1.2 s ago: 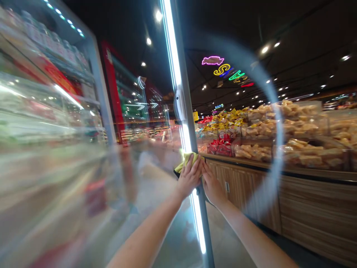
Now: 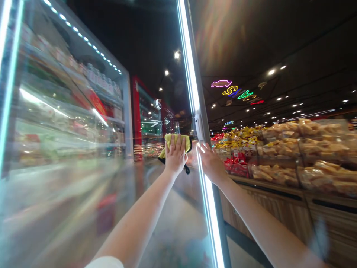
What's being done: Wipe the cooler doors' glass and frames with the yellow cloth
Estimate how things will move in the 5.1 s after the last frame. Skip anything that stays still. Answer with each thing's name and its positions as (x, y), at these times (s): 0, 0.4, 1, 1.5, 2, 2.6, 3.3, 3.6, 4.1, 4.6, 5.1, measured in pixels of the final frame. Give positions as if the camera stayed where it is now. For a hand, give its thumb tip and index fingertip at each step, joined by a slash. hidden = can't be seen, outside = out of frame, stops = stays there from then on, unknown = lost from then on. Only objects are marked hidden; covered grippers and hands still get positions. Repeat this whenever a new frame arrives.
yellow cloth with black trim: (176, 146) (165, 150) (138, 165) (136, 164) (125, 167) (88, 175) (78, 177) (54, 193) (54, 196) (36, 198) (20, 194)
left hand: (186, 156)/(186, 140) (175, 160)/(178, 144) (152, 171)/(153, 155) (144, 172)/(148, 155) (133, 176)/(136, 160) (108, 179)/(104, 161) (91, 184)/(92, 166) (75, 193)/(69, 175) (69, 199)/(68, 179) (53, 200)/(47, 181) (39, 197)/(34, 179)
right hand: (204, 159)/(195, 148) (195, 162)/(187, 149) (179, 168)/(171, 154) (171, 170)/(165, 157) (156, 179)/(150, 167) (134, 181)/(130, 169) (108, 190)/(104, 178) (101, 195)/(96, 183) (90, 200)/(82, 190) (91, 200)/(82, 190) (80, 204)/(74, 192)

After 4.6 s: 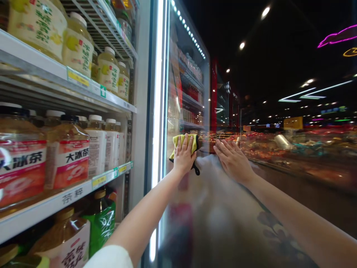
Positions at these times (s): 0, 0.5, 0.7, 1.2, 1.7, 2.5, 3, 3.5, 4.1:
yellow cloth with black trim: (185, 145) (177, 141) (169, 141) (170, 132) (170, 158) (175, 144) (186, 147) (194, 149) (216, 143)
left hand: (193, 150)/(189, 135) (185, 146)/(181, 133) (179, 144)/(172, 132) (179, 133)/(171, 122) (179, 161)/(171, 149) (187, 148)/(180, 136) (198, 151)/(192, 138) (207, 153)/(202, 139) (229, 150)/(224, 134)
right hand: (221, 158)/(213, 147) (215, 157)/(209, 147) (212, 160)/(204, 151) (215, 161)/(207, 153) (215, 162)/(207, 153) (223, 165)/(214, 157) (241, 169)/(229, 161) (250, 168)/(239, 159) (261, 173)/(247, 163)

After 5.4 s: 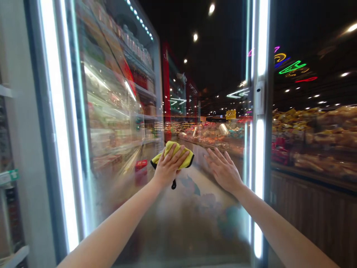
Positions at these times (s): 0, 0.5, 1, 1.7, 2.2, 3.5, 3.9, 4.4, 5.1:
yellow cloth with black trim: (173, 156) (186, 158) (197, 160) (213, 142) (231, 143) (239, 169) (237, 171) (236, 176) (210, 164)
left hand: (181, 163)/(189, 150) (193, 165)/(202, 152) (203, 168)/(215, 158) (219, 150)/(227, 138) (235, 157)/(246, 146) (240, 176)/(253, 171) (242, 177)/(255, 172) (241, 185)/(253, 177) (216, 177)/(222, 164)
right hand: (215, 166)/(204, 156) (221, 165)/(211, 155) (234, 170)/(223, 158) (246, 168)/(237, 158) (257, 166)/(247, 152) (268, 172)/(254, 160) (267, 171)/(257, 158) (260, 177)/(257, 164) (236, 182)/(233, 166)

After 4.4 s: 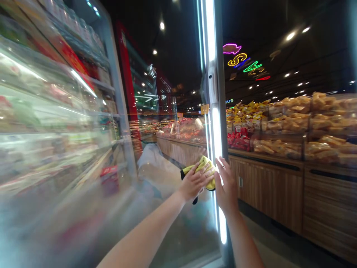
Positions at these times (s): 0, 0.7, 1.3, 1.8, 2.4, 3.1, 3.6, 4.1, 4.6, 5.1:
yellow cloth with black trim: (200, 174) (170, 166) (159, 190) (146, 203) (137, 196) (96, 194) (70, 202) (57, 212) (37, 222) (24, 235)
left hand: (205, 182)/(215, 173) (178, 180)/(182, 164) (168, 198)/(172, 182) (153, 210)/(159, 193) (145, 207)/(149, 188) (113, 206)/(108, 186) (94, 212)/(84, 193) (84, 219)/(71, 199) (67, 225)/(58, 204) (55, 234)/(38, 213)
right hand: (218, 173)/(214, 159) (195, 183)/(191, 166) (181, 193)/(175, 175) (169, 201)/(161, 183) (165, 205)/(155, 187) (157, 210)/(145, 192) (145, 214)/(135, 198) (118, 205)/(102, 195) (97, 208)/(84, 197) (100, 210)/(81, 202)

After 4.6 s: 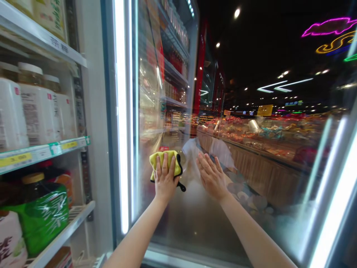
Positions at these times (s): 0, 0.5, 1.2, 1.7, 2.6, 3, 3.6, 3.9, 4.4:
yellow cloth with black trim: (166, 165) (160, 170) (157, 149) (149, 146) (141, 187) (161, 187) (170, 203) (169, 190) (187, 181)
left hand: (177, 174)/(177, 158) (170, 177)/(168, 159) (167, 159)/(162, 142) (160, 155)/(156, 139) (152, 189)/(143, 177) (168, 198)/(168, 181) (175, 209)/(176, 193) (178, 196)/(172, 182) (198, 189)/(193, 173)
right hand: (201, 171)/(195, 159) (202, 173)/(194, 162) (188, 171)/(178, 162) (187, 173)/(179, 163) (192, 178)/(183, 169) (197, 188)/(187, 181) (209, 196)/(199, 188) (216, 197)/(205, 189) (233, 197)/(223, 186)

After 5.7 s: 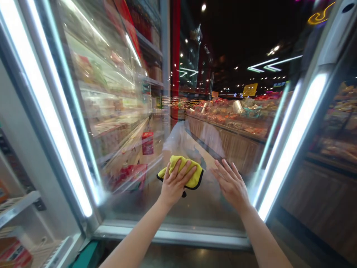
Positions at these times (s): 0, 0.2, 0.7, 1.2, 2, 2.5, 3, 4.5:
yellow cloth with black trim: (181, 172) (179, 152) (197, 158) (211, 157) (233, 174) (243, 178) (241, 189) (219, 186)
left hand: (184, 179)/(195, 165) (191, 163)/(189, 144) (205, 168)/(209, 151) (223, 168)/(227, 154) (241, 180)/(254, 173) (253, 185)/(267, 179) (249, 197)/(260, 191) (226, 192)/(237, 187)
right hand: (222, 178)/(209, 169) (226, 179)/(214, 169) (238, 181)/(226, 170) (253, 185)/(242, 172) (267, 186)/(256, 176) (280, 186)/(268, 175) (282, 188)/(269, 175) (250, 185)/(238, 176)

